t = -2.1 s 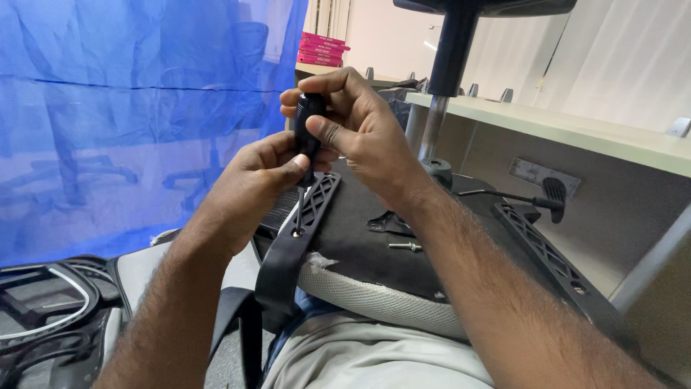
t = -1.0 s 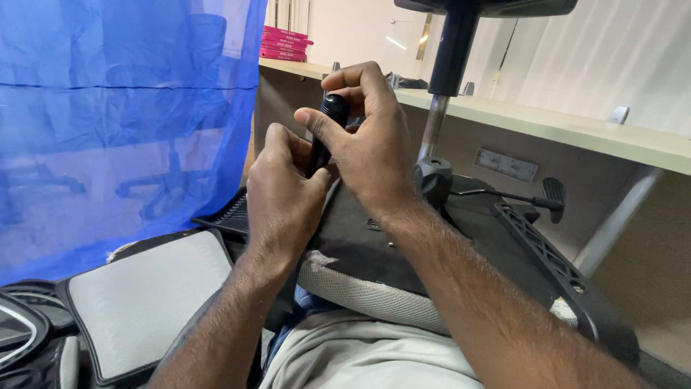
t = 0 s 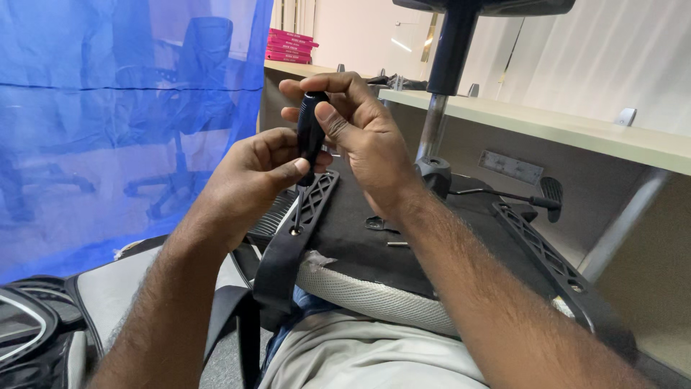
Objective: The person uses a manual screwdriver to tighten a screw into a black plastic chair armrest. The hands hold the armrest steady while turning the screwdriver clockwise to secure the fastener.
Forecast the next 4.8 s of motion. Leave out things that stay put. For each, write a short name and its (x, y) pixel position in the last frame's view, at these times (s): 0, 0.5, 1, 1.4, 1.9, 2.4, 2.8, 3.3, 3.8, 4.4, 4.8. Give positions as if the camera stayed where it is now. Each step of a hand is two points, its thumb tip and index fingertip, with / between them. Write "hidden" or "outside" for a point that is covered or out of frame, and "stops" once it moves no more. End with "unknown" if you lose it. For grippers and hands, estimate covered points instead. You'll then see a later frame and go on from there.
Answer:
left hand: (305, 160)/(318, 145) (322, 172)/(314, 151) (336, 168)/(307, 155) (335, 164)/(321, 152) (315, 162)/(320, 135) (315, 170)/(315, 148) (324, 169)/(316, 154) (323, 172)/(302, 158) (313, 152)/(320, 147) (305, 164)/(315, 151) (315, 162)/(319, 147)
right hand: (326, 102)/(303, 88) (308, 111)/(325, 73) (299, 122)/(333, 93) (312, 116)/(326, 93) (333, 114)/(317, 94) (334, 108)/(312, 84) (304, 113)/(313, 81) (296, 110)/(329, 91) (306, 101)/(308, 86) (313, 106)/(299, 85) (320, 109)/(308, 86)

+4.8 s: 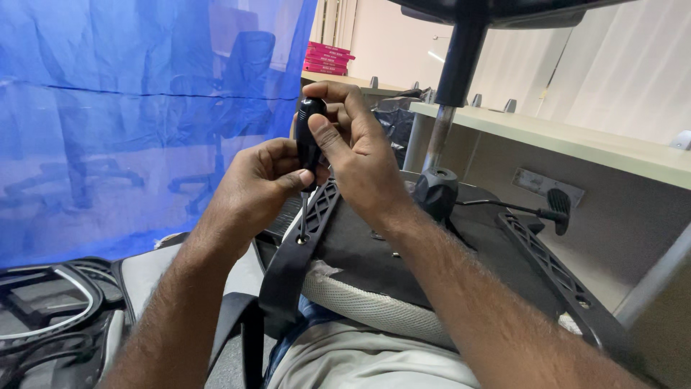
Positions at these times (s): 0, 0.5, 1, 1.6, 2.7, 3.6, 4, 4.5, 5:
black-handled screwdriver: (309, 151) (323, 157) (327, 160) (328, 159) (329, 162) (313, 155) stops
left hand: (314, 170)/(321, 155) (330, 180)/(314, 164) (333, 180)/(329, 176) (326, 179)/(330, 165) (321, 172)/(327, 150) (321, 180)/(316, 159) (328, 179)/(317, 162) (320, 171)/(312, 154) (306, 173)/(320, 144)
right hand: (316, 119)/(308, 98) (298, 129)/(332, 96) (313, 125)/(323, 101) (336, 117)/(321, 89) (339, 123)/(338, 109) (309, 113)/(325, 85) (290, 115)/(320, 99) (314, 115)/(320, 104) (330, 115)/(308, 96)

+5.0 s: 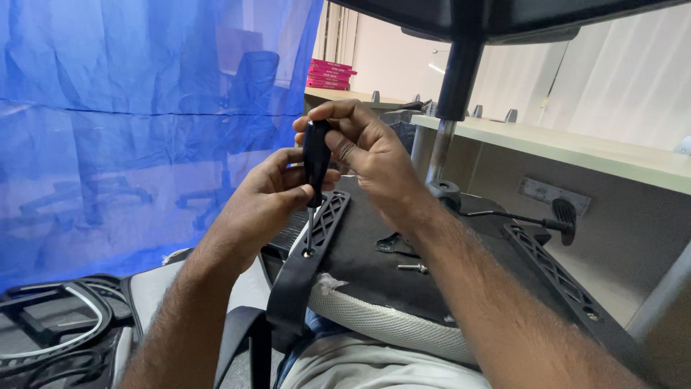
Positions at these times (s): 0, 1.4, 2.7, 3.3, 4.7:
left hand: (308, 188)/(321, 159) (324, 189)/(333, 168) (315, 180)/(322, 165) (320, 180)/(303, 173) (314, 192)/(328, 180)
right hand: (329, 133)/(309, 116) (341, 131)/(324, 119) (327, 125)/(314, 113) (311, 149)/(320, 107) (332, 150)/(327, 122)

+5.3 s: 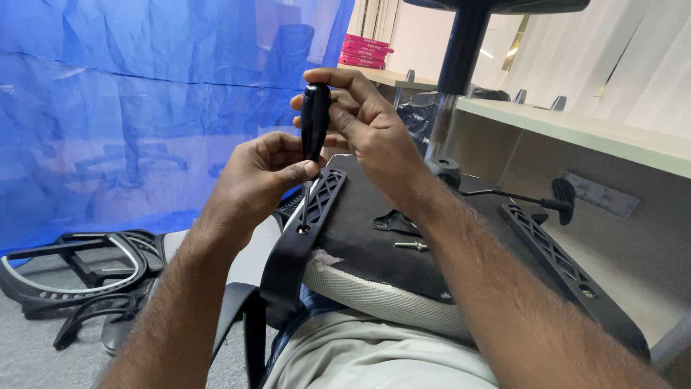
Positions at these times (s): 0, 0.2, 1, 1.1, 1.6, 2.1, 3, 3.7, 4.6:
left hand: (317, 165)/(317, 149) (318, 161)/(318, 150) (322, 163)/(300, 154) (323, 163)/(299, 152) (300, 155)/(311, 148) (298, 154)/(315, 154) (318, 162)/(306, 154) (326, 162)/(299, 156) (300, 153)/(322, 147)
right hand: (333, 105)/(311, 80) (312, 107)/(308, 76) (288, 107)/(323, 77) (288, 102)/(325, 79) (308, 111)/(317, 86) (304, 110)/(299, 83) (294, 112)/(319, 81) (292, 116)/(324, 84) (311, 126)/(308, 85)

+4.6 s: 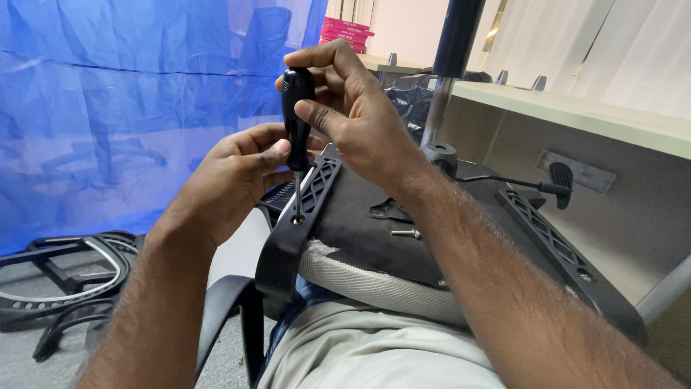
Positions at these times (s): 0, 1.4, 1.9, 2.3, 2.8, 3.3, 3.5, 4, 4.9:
left hand: (288, 139)/(310, 132) (316, 147)/(288, 135) (317, 145)/(289, 134) (301, 139)/(293, 136) (293, 144)/(314, 140) (309, 153)/(308, 146) (311, 154)/(307, 147) (325, 157)/(294, 150) (315, 145)/(316, 138)
right hand: (298, 109)/(293, 64) (278, 90)/(305, 47) (279, 85)/(316, 57) (301, 88)/(317, 67) (303, 90)/(298, 60) (302, 90)/(305, 60) (293, 95)/(306, 65) (290, 102)/(308, 59) (295, 92)/(315, 68)

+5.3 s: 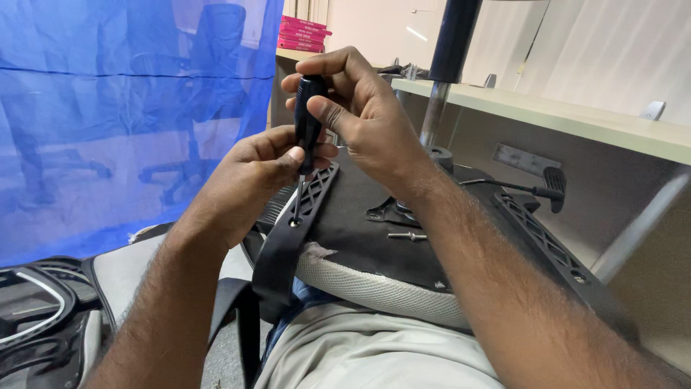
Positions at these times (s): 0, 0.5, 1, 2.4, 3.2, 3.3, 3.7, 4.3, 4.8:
black-handled screwdriver: (308, 132) (308, 128) (304, 127) (317, 137) (326, 137) (324, 136) (321, 130) (311, 126) (308, 126)
left hand: (304, 146)/(326, 137) (315, 149)/(320, 139) (320, 152)/(299, 140) (318, 165)/(326, 151) (338, 172)/(319, 157) (336, 168)/(311, 156) (320, 152)/(319, 141) (309, 152)/(320, 151) (321, 159)/(296, 153)
right hand: (311, 102)/(302, 73) (317, 92)/(306, 66) (283, 95)/(308, 56) (335, 95)/(323, 72) (311, 91)/(341, 71) (307, 87)/(339, 66) (315, 90)/(327, 70) (328, 88)/(318, 65) (297, 91)/(343, 70)

